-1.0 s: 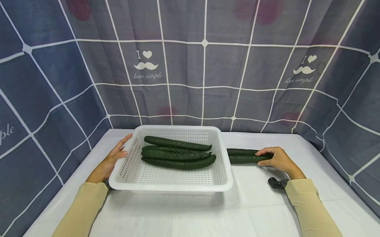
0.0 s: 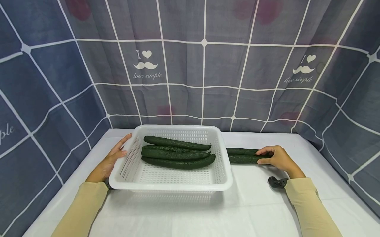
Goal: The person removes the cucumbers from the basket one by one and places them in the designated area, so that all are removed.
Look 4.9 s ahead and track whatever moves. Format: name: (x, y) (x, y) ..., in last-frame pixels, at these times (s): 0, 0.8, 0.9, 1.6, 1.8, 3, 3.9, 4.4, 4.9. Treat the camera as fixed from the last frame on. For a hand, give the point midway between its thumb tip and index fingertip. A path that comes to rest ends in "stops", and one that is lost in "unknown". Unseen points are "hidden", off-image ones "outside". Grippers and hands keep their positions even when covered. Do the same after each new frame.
dark green cucumber: (251, 159) (242, 165) stops
right hand: (257, 159) (254, 151) (253, 150) (240, 156) (237, 156) (215, 145) (196, 138) (187, 137) (183, 142)

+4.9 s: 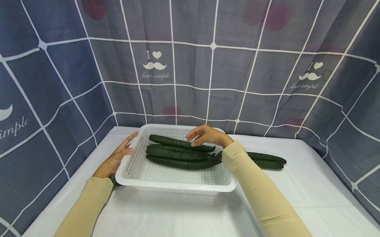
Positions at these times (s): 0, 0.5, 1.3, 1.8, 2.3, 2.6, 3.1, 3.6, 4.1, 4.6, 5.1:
dark green cucumber: (179, 155) (179, 155) (179, 155) (179, 155) (179, 155) (179, 152) (179, 144) (179, 139) (179, 132) (184, 127) (195, 125)
right hand: (188, 142) (183, 146) (185, 155) (184, 159) (183, 157) (182, 153) (179, 144) (179, 139) (182, 133) (189, 128) (201, 126)

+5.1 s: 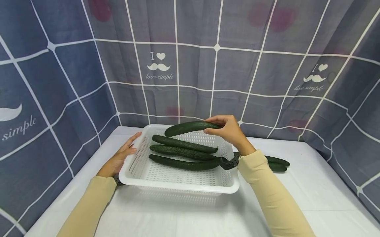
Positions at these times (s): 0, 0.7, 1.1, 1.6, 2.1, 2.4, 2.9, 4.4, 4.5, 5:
dark green cucumber: (198, 126) (211, 127) (223, 131) (233, 138) (242, 145) (248, 147) (259, 149) (267, 163) (267, 164) (265, 166)
right hand: (204, 127) (219, 128) (232, 133) (243, 140) (252, 147) (259, 149) (270, 152) (277, 166) (276, 167) (271, 171)

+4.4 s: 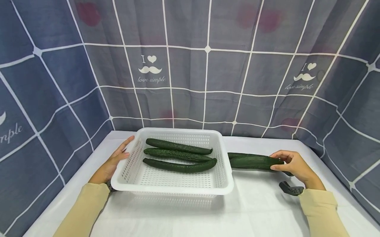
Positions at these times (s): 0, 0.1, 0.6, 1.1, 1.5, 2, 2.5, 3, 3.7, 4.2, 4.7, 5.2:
dark green cucumber: (261, 163) (261, 163) (259, 165) (258, 169) (258, 172) (258, 173) (254, 174) stops
right hand: (271, 165) (270, 165) (266, 170) (264, 173) (261, 176) (261, 176) (259, 168) (255, 160) (244, 157) (236, 153) (227, 145) (214, 139)

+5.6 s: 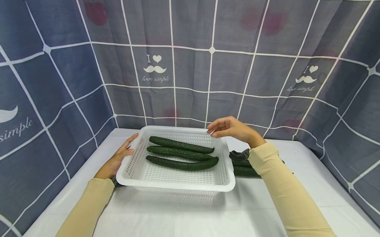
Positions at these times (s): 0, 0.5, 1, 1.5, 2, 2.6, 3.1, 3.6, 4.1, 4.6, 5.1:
dark green cucumber: (182, 166) (182, 166) (182, 166) (182, 166) (182, 166) (182, 166) (182, 166) (182, 165) (182, 164) (182, 158) (180, 150)
right hand: (209, 134) (199, 137) (191, 146) (184, 150) (178, 155) (181, 162) (182, 167) (181, 168) (180, 165) (180, 159) (180, 150)

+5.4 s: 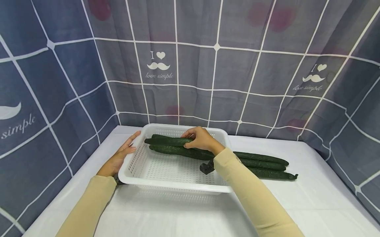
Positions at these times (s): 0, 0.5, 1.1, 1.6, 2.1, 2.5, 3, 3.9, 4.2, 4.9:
dark green cucumber: (182, 142) (182, 137) (189, 134) (197, 133) (207, 137) (218, 138) (232, 143) (248, 155) (252, 159) (267, 163)
right hand: (181, 143) (182, 137) (191, 134) (205, 133) (216, 137) (227, 139) (242, 144) (257, 156) (262, 159) (277, 164)

